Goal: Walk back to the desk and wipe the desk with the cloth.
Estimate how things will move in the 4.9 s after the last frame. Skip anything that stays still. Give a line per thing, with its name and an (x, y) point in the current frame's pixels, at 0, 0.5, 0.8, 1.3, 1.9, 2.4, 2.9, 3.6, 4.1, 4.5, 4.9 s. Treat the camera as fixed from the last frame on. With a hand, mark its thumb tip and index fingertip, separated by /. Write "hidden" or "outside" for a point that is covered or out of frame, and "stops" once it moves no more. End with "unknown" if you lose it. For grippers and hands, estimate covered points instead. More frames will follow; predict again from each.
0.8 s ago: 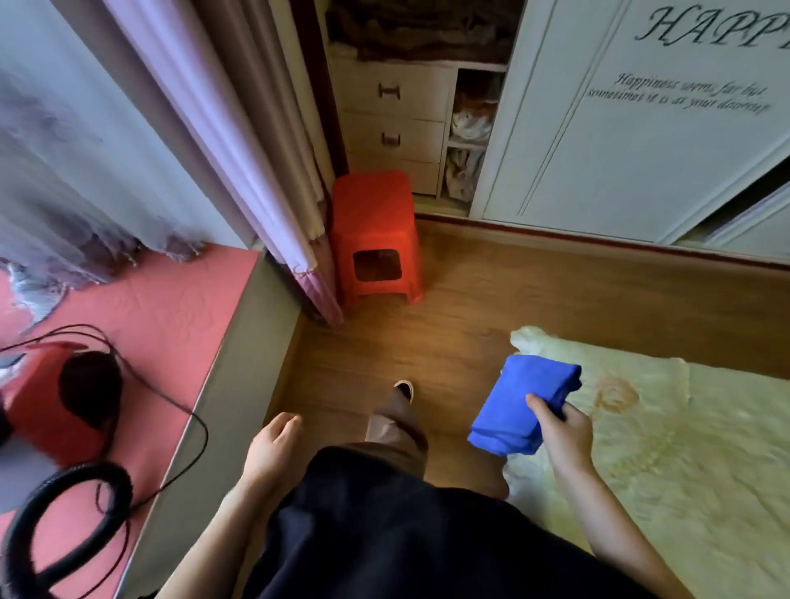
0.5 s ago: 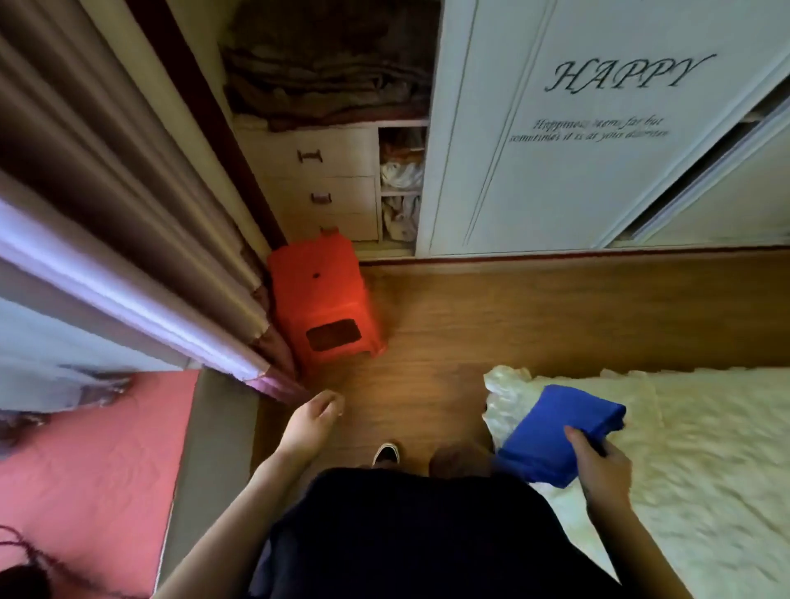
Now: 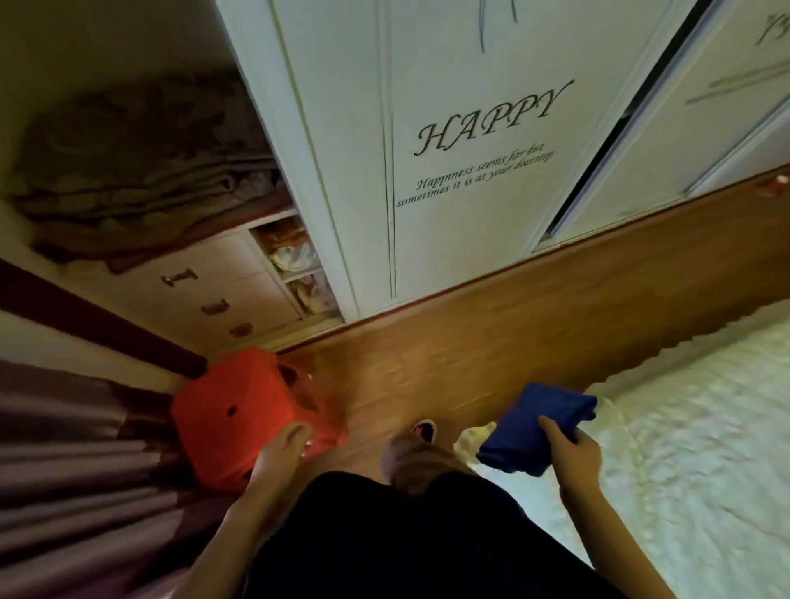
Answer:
folded blue cloth: (536, 427) (568, 292) (639, 278) (774, 261) outside outside outside outside outside outside outside
left hand: (308, 433)/(318, 439) (379, 264)/(386, 271) (494, 185)/(496, 194) (631, 156)/(636, 163) (737, 116)/(736, 125) outside outside outside outside outside outside
right hand: (541, 421)/(542, 432) (573, 284)/(576, 289) (647, 272)/(645, 284) (782, 257)/(776, 265) outside outside outside outside outside outside outside

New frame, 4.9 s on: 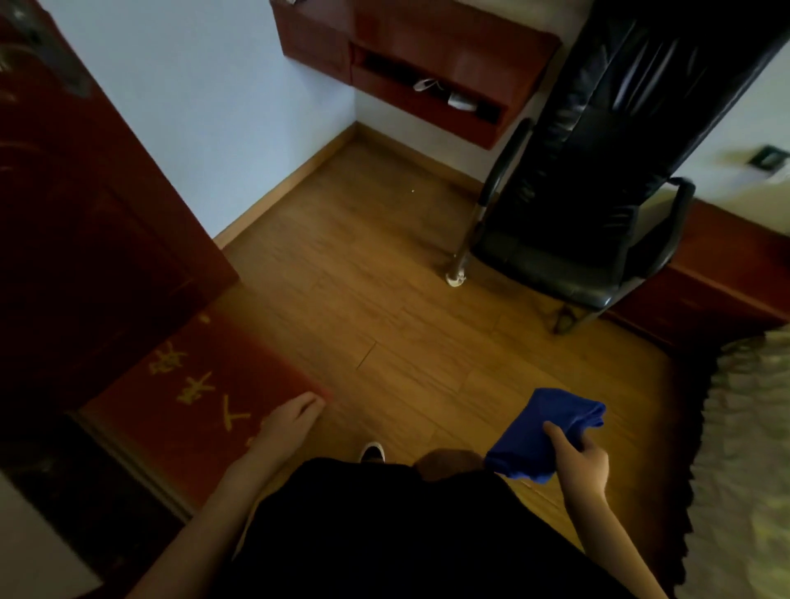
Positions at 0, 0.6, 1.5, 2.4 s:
folded blue cloth: (543, 432) (504, 207) (529, 85) (505, 59)
left hand: (321, 401)/(328, 412) (337, 241)/(345, 248) (450, 54)/(451, 65) (468, 54)/(469, 45)
right hand: (547, 420)/(555, 425) (506, 199)/(513, 204) (533, 79)/(535, 83) (509, 61)/(533, 54)

